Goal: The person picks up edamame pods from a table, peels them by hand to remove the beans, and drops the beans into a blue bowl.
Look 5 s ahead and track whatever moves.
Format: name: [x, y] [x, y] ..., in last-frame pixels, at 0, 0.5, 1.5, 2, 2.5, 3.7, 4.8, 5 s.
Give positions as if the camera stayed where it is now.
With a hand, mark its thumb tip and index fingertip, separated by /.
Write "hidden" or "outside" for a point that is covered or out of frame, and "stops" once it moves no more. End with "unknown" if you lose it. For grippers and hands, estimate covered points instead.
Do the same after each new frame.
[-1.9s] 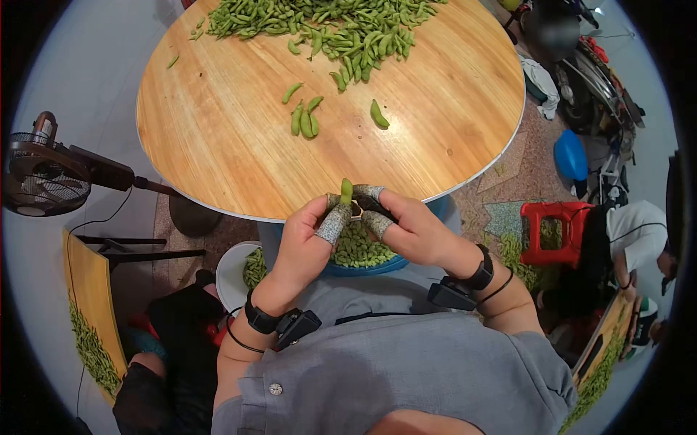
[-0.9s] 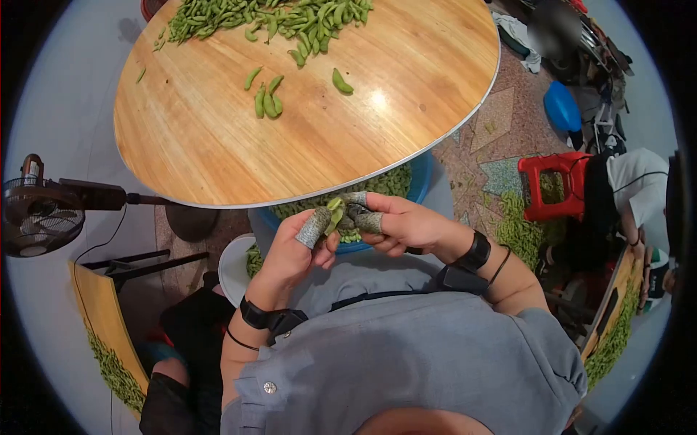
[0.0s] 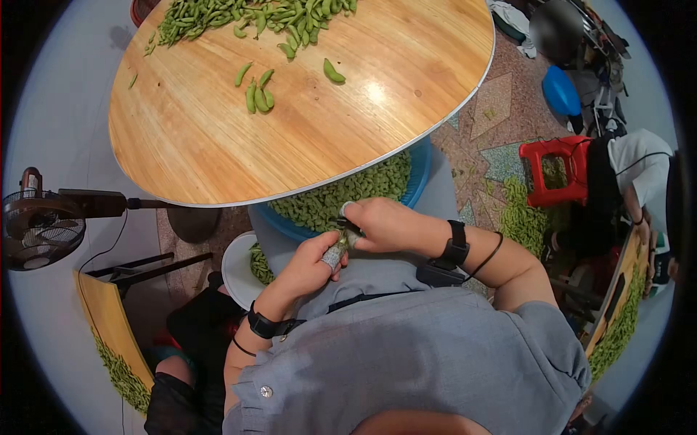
green edamame pod: [343, 236] [335, 225] [257, 249] hidden hidden hidden hidden hidden
green edamame pod: [332, 72] [332, 72] [331, 72] [329, 197] [317, 189] [346, 210] [328, 221] [285, 232]
small black knife: [350, 225] [355, 209] [340, 70] [345, 175] [340, 187] [374, 193] [350, 200] [335, 187]
left hand: [339, 255]/[347, 255] [315, 235]/[323, 232] [248, 263]/[243, 260] [320, 211]/[328, 196] [313, 209]/[314, 198] [339, 225]/[350, 218] [313, 229]/[319, 232] [273, 243]/[270, 242]
right hand: [356, 241]/[357, 223] [356, 220]/[353, 207] [336, 82]/[346, 71] [338, 202]/[327, 178] [350, 205]/[318, 181] [359, 204]/[354, 199] [335, 216]/[336, 207] [333, 197]/[324, 181]

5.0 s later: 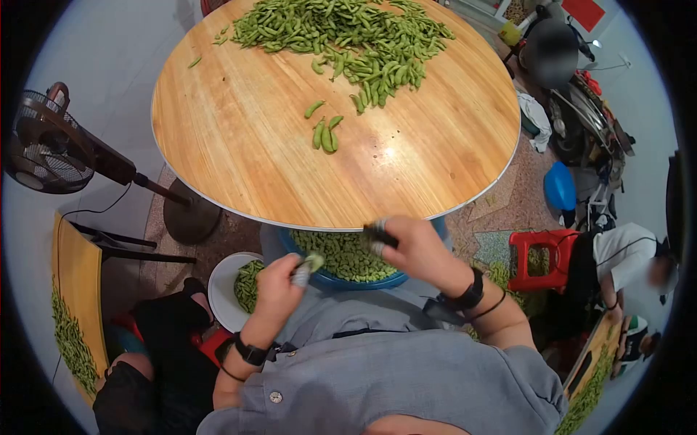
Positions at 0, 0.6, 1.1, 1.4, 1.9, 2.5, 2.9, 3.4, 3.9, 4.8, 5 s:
green edamame pod: [334, 140] [352, 156] [364, 220] [366, 227] [368, 245] [375, 246] [368, 241] [381, 257] [372, 251] [366, 263] [371, 271]
small black knife: [381, 235] [367, 151] [398, 221] [393, 234] [393, 245] [399, 251] [400, 247] [409, 241] [400, 246] [385, 262] [396, 253]
left hand: [304, 269]/[300, 267] [305, 264]/[303, 252] [364, 238]/[369, 239] [368, 238]/[371, 244] [371, 254]/[367, 249] [363, 256]/[365, 248] [359, 250]/[360, 244] [378, 262]/[385, 276] [376, 264]/[380, 268] [357, 275]/[362, 273] [367, 280]/[372, 279]
right hand: [377, 243]/[373, 228] [365, 161]/[373, 154] [401, 237]/[382, 212] [400, 251]/[376, 220] [397, 259]/[375, 248] [407, 270]/[390, 258] [407, 264]/[390, 254] [399, 253]/[392, 255] [395, 258]/[388, 253] [386, 268]/[386, 255] [386, 268]/[382, 261]

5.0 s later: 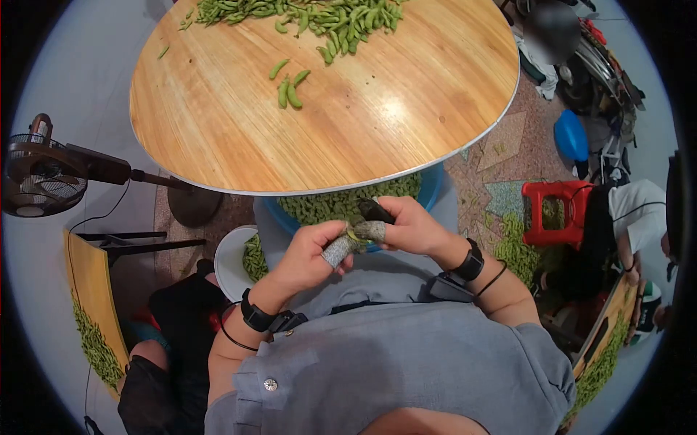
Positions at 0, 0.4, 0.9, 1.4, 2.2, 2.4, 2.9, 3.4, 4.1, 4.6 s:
green edamame pod: [353, 234] [288, 227] hidden hidden hidden hidden hidden hidden hidden hidden
green edamame pod: [293, 96] [293, 96] [294, 105] [341, 167] [345, 178] [344, 188] [350, 193] [345, 221] [333, 232] [283, 232]
small black knife: [377, 212] [360, 197] [307, 105] [369, 147] [367, 182] [364, 189] [377, 193] [357, 213] [351, 218] [353, 204]
left hand: [346, 245]/[353, 244] [279, 243]/[276, 239] [265, 229]/[263, 215] [322, 187]/[332, 184] [341, 202]/[334, 190] [334, 205]/[340, 204] [343, 205]/[348, 202] [335, 243]/[344, 236] [327, 240]/[328, 237] [270, 247]/[269, 237]
right hand: [366, 231]/[362, 222] [357, 208]/[357, 197] [306, 114]/[317, 108] [360, 162]/[348, 143] [373, 201]/[349, 184] [374, 203]/[341, 184] [383, 207]/[359, 193] [357, 231]/[367, 210] [357, 225]/[356, 214] [353, 212]/[351, 198]

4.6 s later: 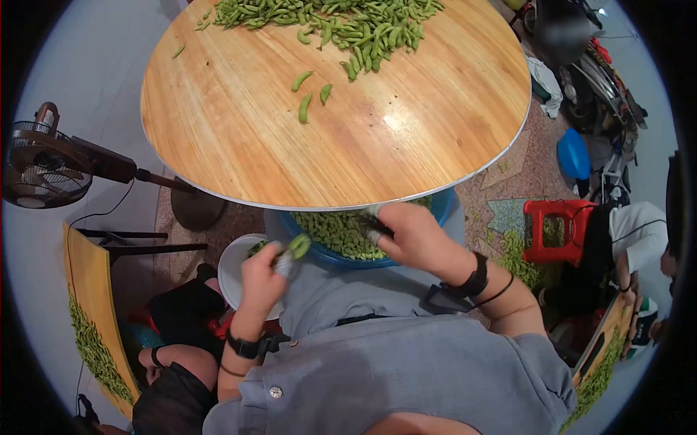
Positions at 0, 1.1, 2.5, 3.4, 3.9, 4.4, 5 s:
short green edamame pod: [326, 94] [341, 202] [362, 237] [356, 240] hidden hidden hidden
green edamame pod: [304, 107] [304, 107] [304, 107] [304, 107] [304, 113] [350, 214] [352, 198]
small black knife: [376, 224] [374, 204] [380, 249] [373, 230] [304, 108] [370, 185] [379, 206]
left hand: [285, 260]/[284, 250] [337, 216]/[342, 213] [355, 251]/[357, 252] [343, 253]/[350, 254] [245, 273]/[243, 265] [344, 228]/[350, 225] [351, 216]/[348, 207]
right hand: [375, 232]/[374, 219] [372, 217]/[356, 196] [376, 252]/[360, 245] [375, 243]/[378, 228] [304, 125]/[312, 116] [365, 205]/[350, 191] [382, 222]/[359, 198]

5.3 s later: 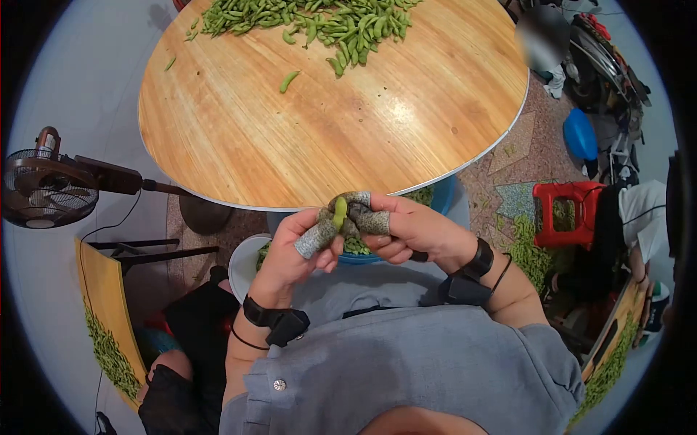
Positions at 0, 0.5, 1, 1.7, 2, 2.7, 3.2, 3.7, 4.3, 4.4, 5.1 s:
green edamame pod: [340, 211] [348, 221] [355, 256] [336, 226] [328, 223] [340, 224] [346, 231] [354, 238] [358, 240] [358, 240] [357, 233]
small black knife: [363, 212] [374, 224] [375, 236] [372, 226] [367, 231] [365, 231] [368, 230] [382, 220] [381, 239] [382, 237] [388, 221]
left hand: [331, 232]/[338, 230] [342, 238]/[349, 241] [348, 253]/[357, 265] [342, 240]/[349, 230] [333, 239]/[340, 232] [342, 242]/[340, 233] [334, 238]/[346, 243] [359, 250]/[360, 245] [354, 247]/[357, 254] [353, 246]/[360, 254] [350, 243]/[354, 247]
right hand: [374, 227]/[341, 210] [378, 237]/[360, 225] [368, 255]/[369, 254] [364, 240]/[366, 229] [371, 244]/[366, 230] [367, 248]/[355, 233] [372, 244]/[350, 232] [367, 234]/[362, 232] [378, 246]/[376, 233] [378, 248]/[377, 239] [383, 232]/[384, 219]

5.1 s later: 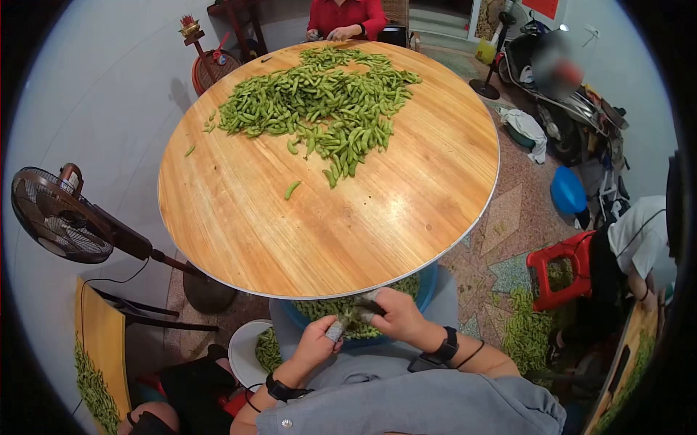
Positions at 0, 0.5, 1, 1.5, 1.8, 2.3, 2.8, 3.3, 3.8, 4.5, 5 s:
green edamame pod: [347, 318] [330, 319] [315, 320] hidden hidden hidden hidden hidden hidden hidden hidden
slim curved edamame pod: [291, 189] [291, 189] [291, 189] [282, 194] [287, 269] [318, 292] [325, 295] [331, 314] [347, 316] [346, 320] [350, 330]
small black knife: [371, 307] [354, 320] [369, 309] [277, 183] [288, 255] [336, 296] [339, 302] [342, 314] [371, 311] [375, 308] [369, 311]
left hand: [341, 326]/[345, 329] [342, 330]/[347, 334] [314, 327]/[316, 323] [263, 346]/[258, 336] [263, 304]/[266, 292] [310, 308]/[316, 307] [320, 310]/[323, 305] [331, 321]/[328, 317] [341, 330]/[346, 334] [335, 337]/[336, 335] [340, 334]/[345, 335]
right hand: [367, 315]/[368, 305] [352, 333]/[360, 318] [365, 316]/[369, 307] [278, 195]/[286, 188] [290, 266]/[283, 257] [340, 308]/[325, 288] [345, 316]/[326, 302] [345, 324]/[326, 315] [360, 325]/[348, 315] [381, 318]/[381, 307] [358, 324]/[353, 324]

